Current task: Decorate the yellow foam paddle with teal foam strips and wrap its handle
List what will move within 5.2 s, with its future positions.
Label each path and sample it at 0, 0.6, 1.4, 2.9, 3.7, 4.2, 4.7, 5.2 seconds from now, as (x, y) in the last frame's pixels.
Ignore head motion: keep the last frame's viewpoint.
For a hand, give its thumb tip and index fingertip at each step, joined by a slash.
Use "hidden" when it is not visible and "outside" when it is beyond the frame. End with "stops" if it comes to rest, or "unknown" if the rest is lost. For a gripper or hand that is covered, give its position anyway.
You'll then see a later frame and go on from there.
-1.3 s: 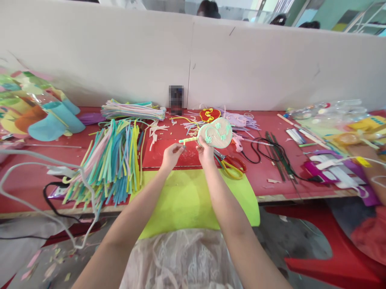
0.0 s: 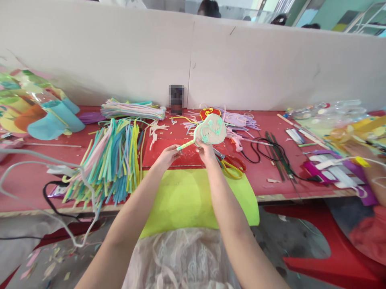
left hand: (181, 150)/(180, 150) (181, 148)/(180, 149) (182, 148)/(184, 145) (181, 147)/(184, 145) (179, 146)/(180, 146) (182, 151)/(183, 149) (186, 157)/(185, 158) (185, 156)/(185, 157)

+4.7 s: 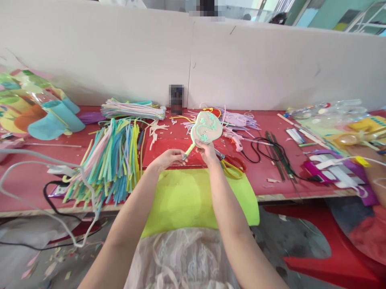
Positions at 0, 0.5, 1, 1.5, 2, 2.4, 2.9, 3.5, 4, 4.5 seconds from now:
pale yellow paddle with teal decorations: (206, 130) (206, 130) (205, 130) (206, 130) (205, 130) (204, 131) (204, 131) (204, 131) (192, 139) (193, 136)
pale yellow pipe cleaner strip: (143, 141) (143, 141) (143, 141) (143, 141) (143, 141) (143, 141) (143, 141) (143, 133) stops
left hand: (186, 157)/(185, 158) (185, 156)/(185, 157) (184, 156)/(185, 158) (184, 153)/(185, 155) (183, 156)/(183, 157) (184, 157)/(185, 157) (184, 156)/(186, 157) (147, 140)/(147, 142) (146, 145)/(148, 143) (142, 151)/(146, 145)
right hand: (196, 142)/(197, 138) (194, 141)/(195, 139) (194, 142)/(195, 139) (195, 141)/(196, 138) (195, 142)/(195, 139) (195, 142)/(195, 139) (195, 142)/(195, 138) (195, 142)/(196, 137) (187, 148)/(187, 143) (187, 144)/(189, 146)

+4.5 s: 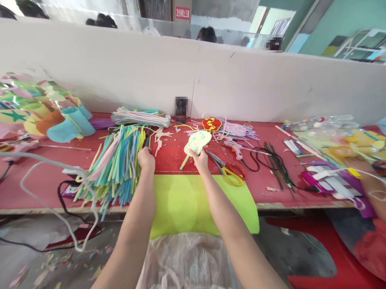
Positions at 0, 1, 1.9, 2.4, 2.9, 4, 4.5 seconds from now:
pale yellow paddle with teal decorations: (197, 144) (187, 150) stops
pale yellow pipe cleaner strip: (150, 139) (165, 141) (209, 145) (207, 148) (208, 159) (208, 144) (210, 144)
left hand: (148, 156)/(152, 150) (158, 150)/(163, 144) (178, 150)/(180, 153) (176, 149)/(176, 149) (176, 146)/(180, 147) (182, 151)/(181, 148) (179, 151)/(178, 149)
right hand: (191, 151)/(192, 153) (198, 147)/(195, 147) (213, 143)/(207, 145) (213, 143)/(209, 143) (203, 146)/(201, 142) (204, 145)/(201, 145) (203, 145)/(199, 146)

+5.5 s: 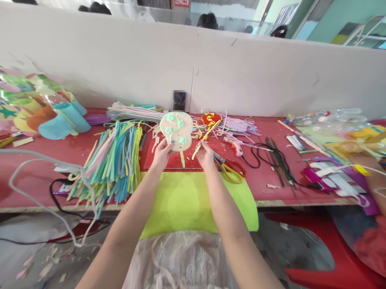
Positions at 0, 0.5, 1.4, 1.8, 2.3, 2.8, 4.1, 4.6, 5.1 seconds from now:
pale yellow paddle with teal decorations: (177, 132) (183, 135) (194, 132) (191, 131) (171, 125) (170, 124) (170, 125) (176, 122) (173, 122)
pale yellow pipe cleaner strip: (207, 135) (206, 137) (215, 137) (215, 138) (214, 138) (216, 136) (218, 143) (208, 142) (214, 140)
left hand: (173, 144)/(173, 137) (178, 146)/(178, 139) (188, 159)/(191, 153) (188, 157)/(189, 153) (180, 149)/(180, 144) stops
right hand: (202, 141)/(201, 144) (196, 144)/(193, 144) (203, 141)/(200, 141) (205, 140)/(202, 139) (200, 141)/(197, 142) (188, 146)/(192, 143) (187, 148)/(190, 146) (190, 150)/(191, 150) (187, 150)/(187, 150)

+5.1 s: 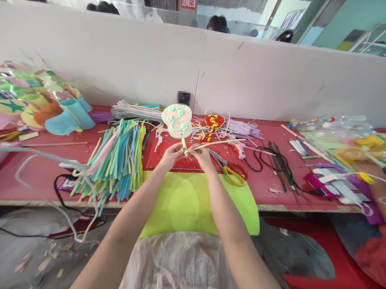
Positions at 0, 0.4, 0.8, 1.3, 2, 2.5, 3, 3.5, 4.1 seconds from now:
pale yellow paddle with teal decorations: (178, 122) (176, 123) (174, 124) (173, 123) (176, 125) (177, 125) (171, 119) (175, 115) (177, 114)
pale yellow pipe cleaner strip: (218, 142) (224, 142) (224, 140) (219, 144) (227, 143) (223, 144) (210, 143) (197, 138) (194, 134)
right hand: (190, 150)/(190, 150) (190, 150)/(191, 149) (190, 149)/(192, 149) (190, 149)/(193, 148) (189, 149)/(191, 148) (189, 149)/(191, 148) (193, 145)/(194, 145) (190, 145)/(187, 144) (193, 146)/(186, 143)

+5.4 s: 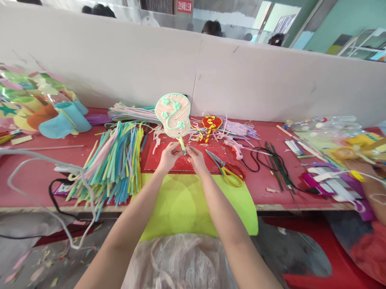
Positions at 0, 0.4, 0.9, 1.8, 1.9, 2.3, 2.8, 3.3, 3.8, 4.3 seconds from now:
pale yellow paddle with teal decorations: (174, 116) (173, 117) (171, 117) (169, 119) (170, 118) (174, 117) (178, 119) (191, 124) (199, 125) (213, 132)
pale yellow pipe cleaner strip: (191, 138) (190, 140) hidden hidden hidden hidden (166, 140) (164, 138) (158, 141) (156, 125)

